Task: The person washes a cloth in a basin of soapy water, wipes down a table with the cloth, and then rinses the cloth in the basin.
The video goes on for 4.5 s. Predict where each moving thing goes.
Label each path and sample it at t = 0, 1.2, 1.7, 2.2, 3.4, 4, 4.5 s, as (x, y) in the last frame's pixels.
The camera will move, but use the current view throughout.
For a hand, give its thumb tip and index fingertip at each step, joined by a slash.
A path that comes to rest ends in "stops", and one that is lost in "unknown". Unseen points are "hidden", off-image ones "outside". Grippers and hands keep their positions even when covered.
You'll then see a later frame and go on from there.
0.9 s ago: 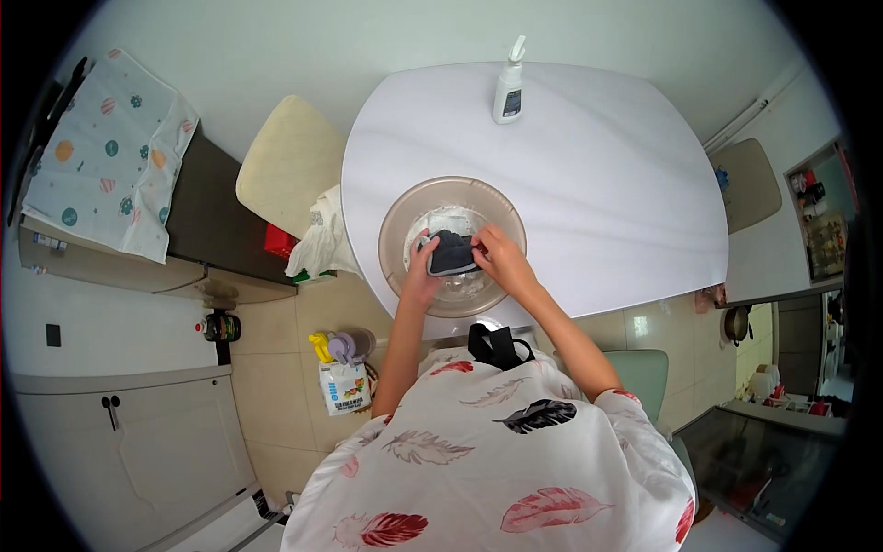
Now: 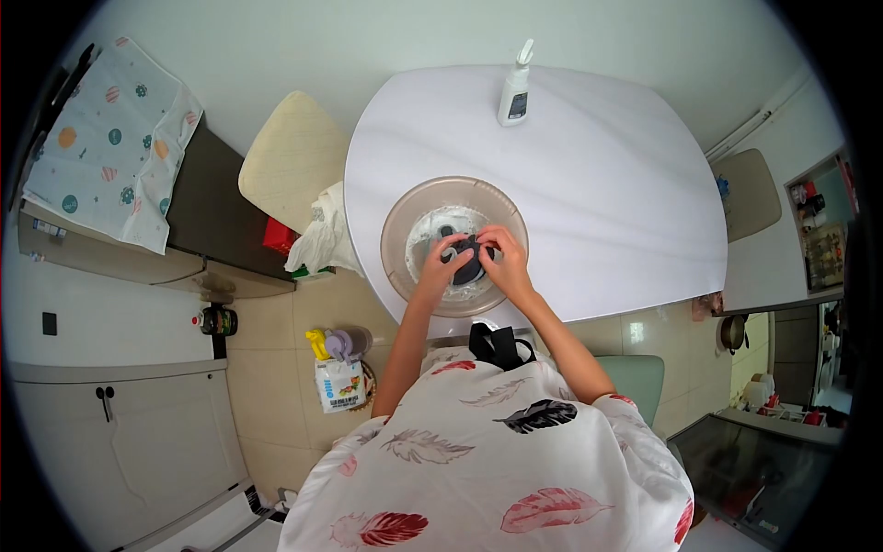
dark gray cloth: (465, 261) (447, 256) (451, 260) (455, 254) (418, 256) (402, 270) (526, 280)
translucent round plastic basin: (454, 244) (454, 244) (454, 244) (454, 244) (454, 244) (464, 251) (596, 286)
left hand: (466, 253)/(463, 237) (448, 254)/(432, 229) (446, 252)/(418, 229) (439, 238)/(448, 237) (405, 230)/(398, 226) (391, 241)/(390, 240) (532, 245)/(530, 245)
right hand: (479, 247)/(481, 237) (490, 236)/(486, 234) (487, 247)/(486, 246) (439, 264)/(450, 240) (475, 235)/(473, 238) (519, 264)/(518, 250) (632, 320)/(633, 299)

